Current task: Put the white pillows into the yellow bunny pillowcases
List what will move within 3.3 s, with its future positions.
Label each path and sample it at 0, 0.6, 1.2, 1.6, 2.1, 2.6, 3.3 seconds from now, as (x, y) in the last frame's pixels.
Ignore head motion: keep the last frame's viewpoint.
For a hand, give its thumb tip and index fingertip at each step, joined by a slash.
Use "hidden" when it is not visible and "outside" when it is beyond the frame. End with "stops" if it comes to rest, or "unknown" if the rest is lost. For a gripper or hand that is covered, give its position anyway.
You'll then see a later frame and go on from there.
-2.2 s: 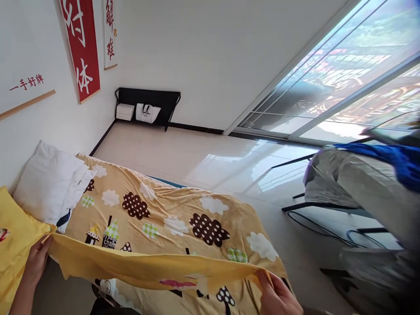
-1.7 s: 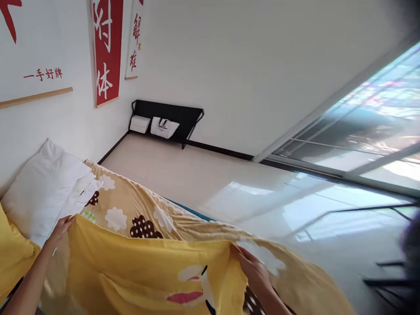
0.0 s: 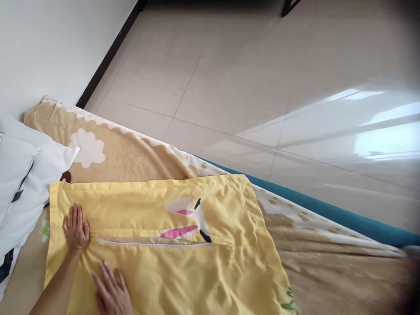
right hand: (116, 281)/(105, 264) (163, 287)/(165, 271) (269, 299)/(281, 281) (154, 215)/(152, 199) (208, 239)/(211, 220) (202, 247)/(206, 230) (202, 250)/(205, 231)

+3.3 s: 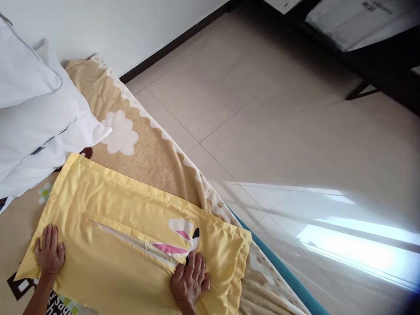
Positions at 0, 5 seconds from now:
yellow bunny pillowcase: (128, 249) (110, 237)
left hand: (60, 242)/(54, 227) outside

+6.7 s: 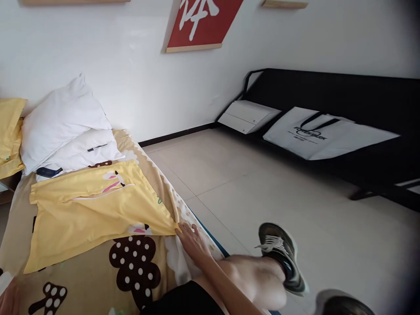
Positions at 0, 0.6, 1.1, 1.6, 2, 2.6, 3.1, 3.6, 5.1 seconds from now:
yellow bunny pillowcase: (98, 213) (97, 216) (104, 225) stops
right hand: (183, 233)/(177, 232) (182, 229)/(180, 234) (132, 223)/(126, 212) (152, 217)/(155, 204) (107, 218)/(105, 207) (109, 255)/(103, 238) (117, 241)/(110, 227) (155, 230)/(155, 217) (118, 183)/(120, 176)

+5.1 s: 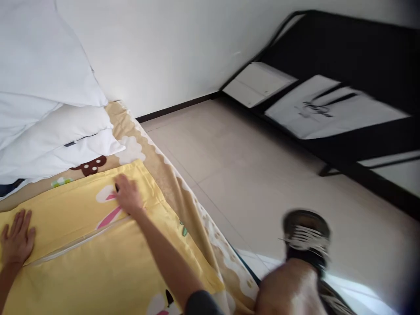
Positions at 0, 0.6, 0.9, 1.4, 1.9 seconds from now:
right hand: (113, 194)/(114, 181) (66, 215)/(63, 200) (144, 178)/(147, 168) (133, 219)/(134, 204) (148, 271)/(145, 248)

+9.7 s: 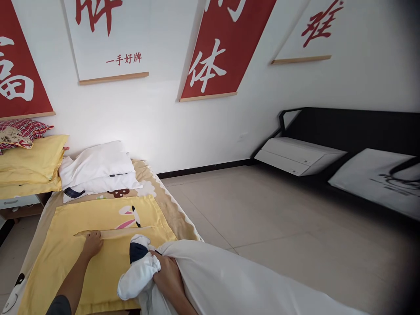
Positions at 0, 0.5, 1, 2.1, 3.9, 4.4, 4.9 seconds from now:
yellow bunny pillowcase: (105, 249) (80, 257) (70, 231) (76, 218) (146, 192) (160, 206) (169, 241)
white pillow: (230, 284) (219, 274) (189, 256) (168, 250) (140, 251) (153, 278) outside
left hand: (101, 240)/(101, 238) (97, 253)/(96, 260) (92, 237)/(93, 233) (81, 234)/(87, 224) (96, 210)/(98, 211) (147, 254)/(123, 210) (162, 287)/(142, 250)
right hand: (153, 261)/(146, 265) (148, 225)/(141, 220) (104, 237)/(101, 233) (98, 239)/(95, 239) (153, 210)/(151, 207) (154, 226)/(155, 219) (220, 274)/(223, 216)

